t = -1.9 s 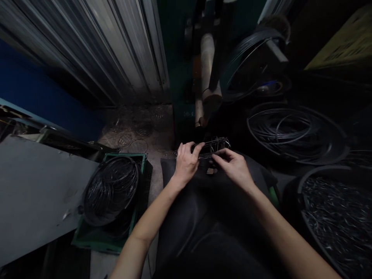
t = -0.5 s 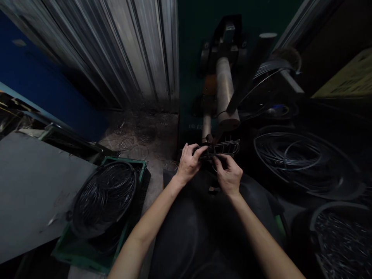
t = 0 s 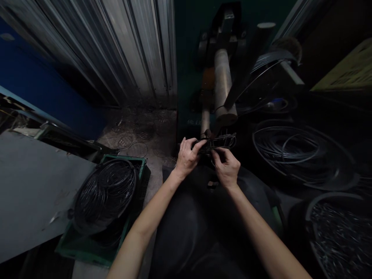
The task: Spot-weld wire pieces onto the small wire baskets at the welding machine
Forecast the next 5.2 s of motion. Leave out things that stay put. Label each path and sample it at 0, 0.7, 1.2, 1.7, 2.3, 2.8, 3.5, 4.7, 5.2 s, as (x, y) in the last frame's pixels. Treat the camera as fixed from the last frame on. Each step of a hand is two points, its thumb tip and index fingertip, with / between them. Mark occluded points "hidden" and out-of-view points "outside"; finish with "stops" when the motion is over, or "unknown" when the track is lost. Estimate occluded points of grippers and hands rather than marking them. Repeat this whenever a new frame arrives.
small wire basket: (212, 144) (212, 145) (222, 184) (220, 182) (214, 175) (209, 157) (210, 148) (212, 145) (215, 185)
short bent wire piece: hidden hidden hidden hidden (222, 170) (212, 157) (211, 150) hidden hidden
left hand: (198, 152)/(204, 140) (196, 154)/(203, 141) (212, 192)/(216, 170) (201, 188)/(201, 170) (209, 180)/(213, 163) (201, 164)/(205, 150) (203, 155)/(204, 142) (204, 151)/(204, 139) (217, 190)/(215, 166)
right hand: (214, 151)/(213, 150) (237, 166)/(237, 160) unknown

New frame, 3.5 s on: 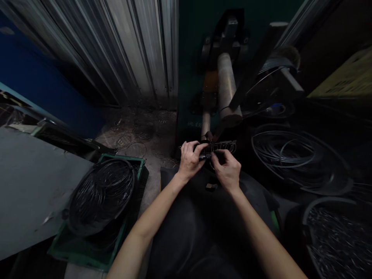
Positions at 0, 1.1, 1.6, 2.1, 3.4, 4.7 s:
small wire basket: (210, 150) (213, 148) (215, 187) (217, 187) (216, 170) (212, 151)
short bent wire piece: hidden hidden hidden hidden (222, 167) (213, 153)
left hand: (203, 157)/(205, 144) (205, 154)/(205, 141) (217, 192)/(216, 168) (198, 191)/(198, 168) (202, 177)/(214, 161) (198, 156)/(206, 146)
right hand: (213, 154)/(213, 154) (221, 157)/(221, 154) (310, 239)/(327, 251) unknown

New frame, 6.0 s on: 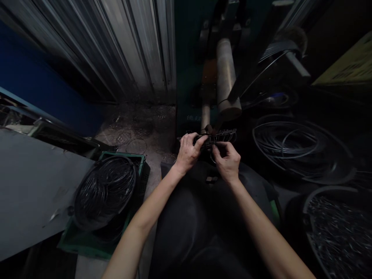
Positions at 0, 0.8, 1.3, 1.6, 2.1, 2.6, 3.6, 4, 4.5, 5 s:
small wire basket: (212, 139) (219, 182) (217, 180) (218, 182) (219, 178) (220, 179) (212, 156) (210, 149) (211, 144) (212, 142)
short bent wire piece: hidden hidden hidden hidden hidden (271, 212) (217, 156) (212, 151) (213, 147) hidden
left hand: (198, 146)/(206, 136) (210, 185)/(225, 168) (199, 183)/(203, 165) (204, 185)/(212, 167) (205, 182)/(212, 164) (208, 185)/(216, 166) (205, 166)/(209, 149) (202, 159)/(205, 144) (203, 153)/(205, 139) (204, 151)/(205, 138)
right hand: (214, 146)/(214, 145) (311, 226)/(333, 245) (311, 227)/(317, 243) (312, 231)/(315, 239) unknown

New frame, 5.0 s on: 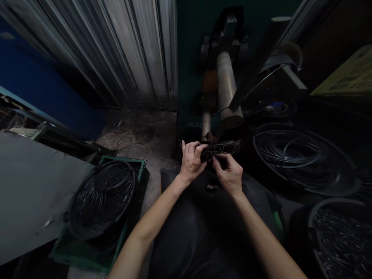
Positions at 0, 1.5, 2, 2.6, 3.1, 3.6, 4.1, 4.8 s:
small wire basket: (213, 150) (221, 191) (219, 189) (216, 190) (218, 186) (216, 176) (211, 159) (212, 150)
short bent wire piece: hidden hidden hidden hidden (259, 216) (226, 174) (214, 160) (213, 153)
left hand: (205, 158)/(205, 145) (214, 197)/(210, 169) (203, 197)/(203, 174) (202, 194)/(216, 178) (205, 189)/(219, 175) (205, 179)/(216, 166) (198, 165)/(207, 153) (199, 157)/(206, 146)
right hand: (214, 158)/(214, 158) (310, 250)/(333, 266) unknown

